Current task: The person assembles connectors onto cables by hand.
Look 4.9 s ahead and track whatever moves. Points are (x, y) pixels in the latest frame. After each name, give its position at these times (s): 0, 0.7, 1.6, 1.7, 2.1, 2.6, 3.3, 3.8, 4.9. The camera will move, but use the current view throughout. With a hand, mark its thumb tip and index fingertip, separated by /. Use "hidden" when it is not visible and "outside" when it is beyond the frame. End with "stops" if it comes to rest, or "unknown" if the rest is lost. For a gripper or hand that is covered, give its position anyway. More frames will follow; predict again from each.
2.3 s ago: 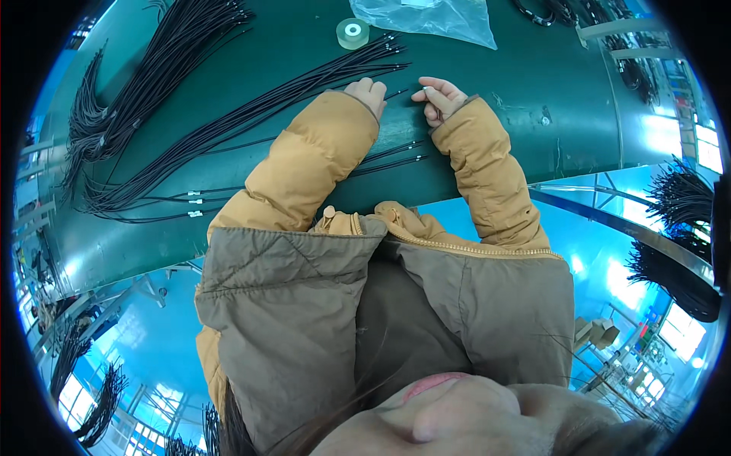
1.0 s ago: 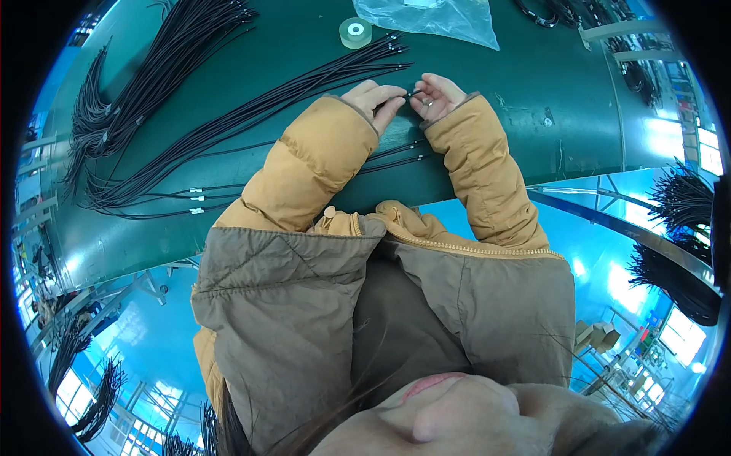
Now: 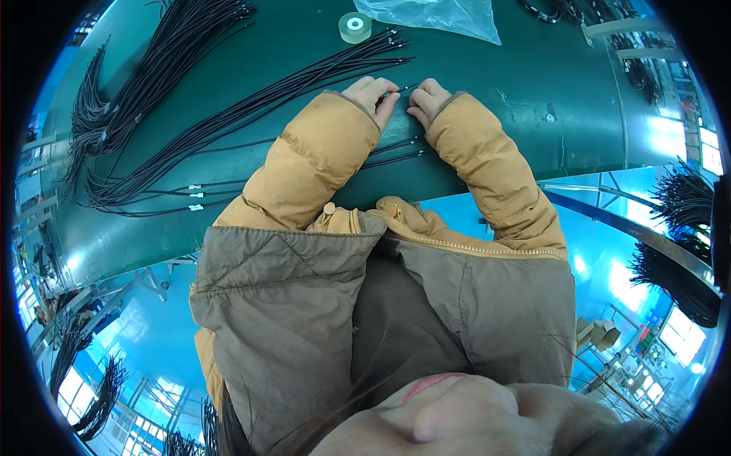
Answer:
roll of clear tape: (355, 27) (355, 27) (355, 27) (355, 27) (355, 27) (355, 27) (355, 27) (355, 27) (333, 9)
thin black cable: (258, 142) (262, 139) (284, 136) (287, 131) (282, 128) (255, 146) (250, 176) hidden hidden
left hand: (390, 96)/(392, 90) (396, 96)/(398, 93) (418, 102)/(416, 94) (426, 97)/(423, 90) (407, 101)/(406, 94) (225, 149)/(225, 146) (207, 179)/(206, 172) (239, 146)/(231, 152) (255, 158)/(247, 166)
right hand: (419, 110)/(415, 99) (436, 70)/(428, 67) (437, 86)/(433, 80) (446, 90)/(444, 88) (449, 81)/(447, 81) (444, 103)/(443, 103) (433, 101)/(432, 97) outside (349, 24)/outside

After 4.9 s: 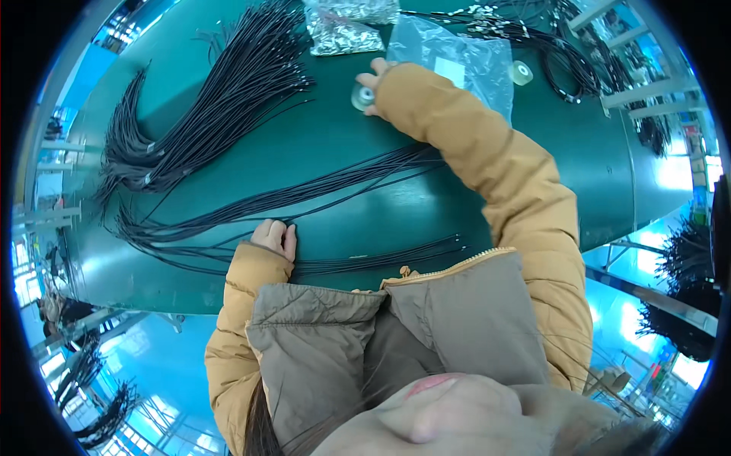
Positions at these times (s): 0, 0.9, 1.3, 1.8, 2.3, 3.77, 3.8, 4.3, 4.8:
roll of clear tape: (364, 97) (313, 89) stops
empty plastic bag with white label: (457, 68) (465, 67) (564, 116) (568, 140) stops
clear zip bag for metal connectors: (344, 34) (344, 34) (344, 34) (344, 34) (339, 25) (389, 42) (389, 41) (383, 70) (385, 69)
pile of metal connectors: (344, 40) (344, 40) (344, 40) (344, 40) (339, 34) (394, 63) (397, 62) (393, 81) (390, 87)
left hand: (292, 230)/(285, 237) (281, 222)/(276, 230) (273, 216)/(267, 223) (275, 220)/(269, 228) (274, 219)/(269, 229) (276, 211)/(268, 210) (279, 208)/(270, 203) (356, 87)/(348, 76) (356, 80)/(347, 81)
right hand: (376, 107)/(369, 81) (504, 59)/(509, 61) (578, 128)/(582, 129) (347, 94)/(342, 55) (363, 30)/(375, 19) (416, 32)/(409, 36) (419, 32)/(411, 35) (406, 39)/(407, 46) (406, 29)/(406, 26)

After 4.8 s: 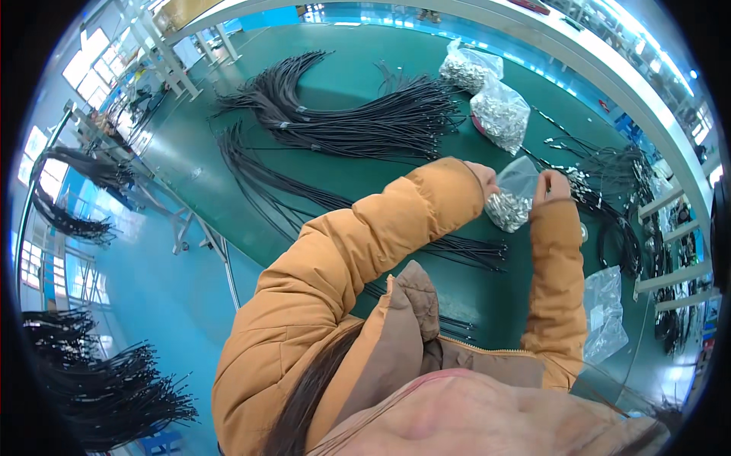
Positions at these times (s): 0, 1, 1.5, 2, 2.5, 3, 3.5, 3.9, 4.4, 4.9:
clear zip bag for metal connectors: (512, 196) (498, 207) (497, 204) (506, 215) (500, 207) (491, 204) (479, 204) (521, 221) (544, 279) (536, 280)
pile of metal connectors: (508, 210) (494, 189) (494, 187) (501, 205) (499, 204) (506, 207) (498, 208) (535, 224) (556, 276) (539, 279)
left hand: (492, 191)/(486, 188) (506, 216)/(498, 222) (501, 216)/(492, 224) (484, 236)/(477, 240) (487, 222)/(476, 215) (474, 246)/(479, 242) (462, 238)/(471, 234) (493, 242)/(509, 241) (515, 307)/(532, 302) (464, 260)/(474, 236)
right hand: (540, 177)/(541, 175) (508, 221)/(504, 218) (515, 220)/(509, 220) (537, 216)/(532, 216) (527, 211)/(529, 213) (551, 210)/(554, 214) (519, 197)/(521, 203) (560, 213)/(562, 217) (591, 267)/(593, 269) (573, 267)/(574, 274)

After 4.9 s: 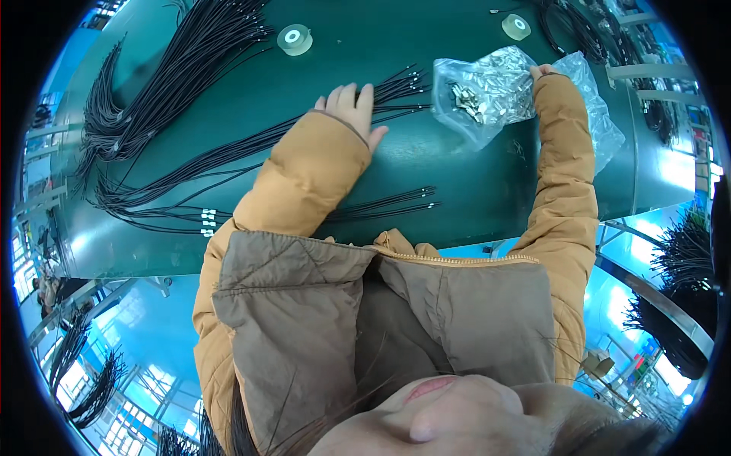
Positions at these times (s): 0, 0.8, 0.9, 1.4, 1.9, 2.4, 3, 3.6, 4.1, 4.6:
clear zip bag for metal connectors: (485, 93) (449, 62) (442, 62) (409, 45) (391, 37) (376, 40) (384, 32) (372, 37) (375, 33) (400, 27)
pile of metal connectors: (489, 91) (464, 59) (455, 58) (410, 50) (388, 52) (371, 63) (387, 65) (365, 71) (363, 70) (383, 72)
left hand: (376, 122)/(370, 88) (364, 115)/(362, 97) (363, 79)/(355, 75) (349, 53)/(334, 44) (340, 62)/(336, 67) (329, 67)/(328, 71) (337, 70)/(348, 62) (319, 52)/(319, 59) (315, 54)/(316, 63) (321, 48)/(325, 60)
right hand: (525, 67)/(530, 74) (509, 46)/(512, 50) (493, 23)/(496, 28) outside outside outside (425, 17)/outside (383, 54)/(363, 34) (398, 62)/(380, 46) (418, 30)/(403, 21)

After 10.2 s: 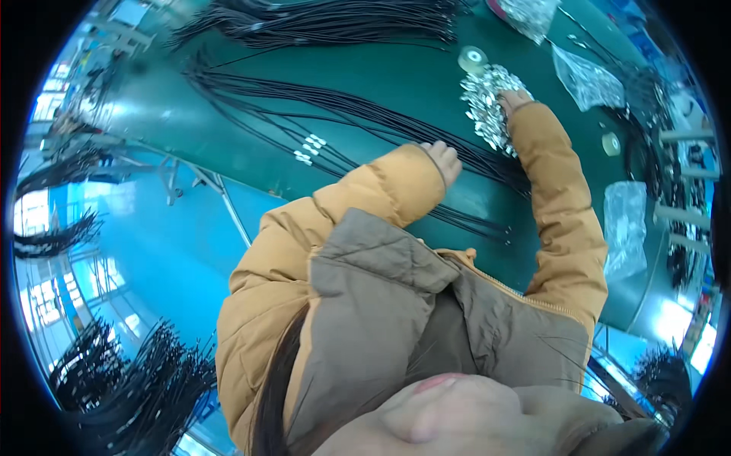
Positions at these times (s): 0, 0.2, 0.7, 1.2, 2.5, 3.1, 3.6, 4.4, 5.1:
thin black cable: (354, 124) (354, 124) (354, 124) (341, 120) (357, 144) (351, 148) (360, 142) (370, 145) (375, 144)
handful of metal connectors: hidden hidden (551, 117) (555, 120) (540, 185) (538, 186) (534, 187) (540, 189) (535, 186)
left hand: (444, 174)/(449, 166) (443, 174)/(445, 166) (435, 154)/(434, 147) (451, 178)/(455, 166) (498, 171)/(505, 167) (498, 166)/(502, 163) (496, 167)/(500, 166) (501, 181)/(503, 181) (507, 177)/(506, 176)
right hand: (504, 107)/(500, 97) (513, 92)/(512, 86) (554, 98)/(547, 101) (555, 106)/(549, 108) (544, 167)/(538, 154) (539, 168)/(531, 161) (542, 165)/(532, 163) (526, 173)/(530, 179) (529, 169)/(526, 172)

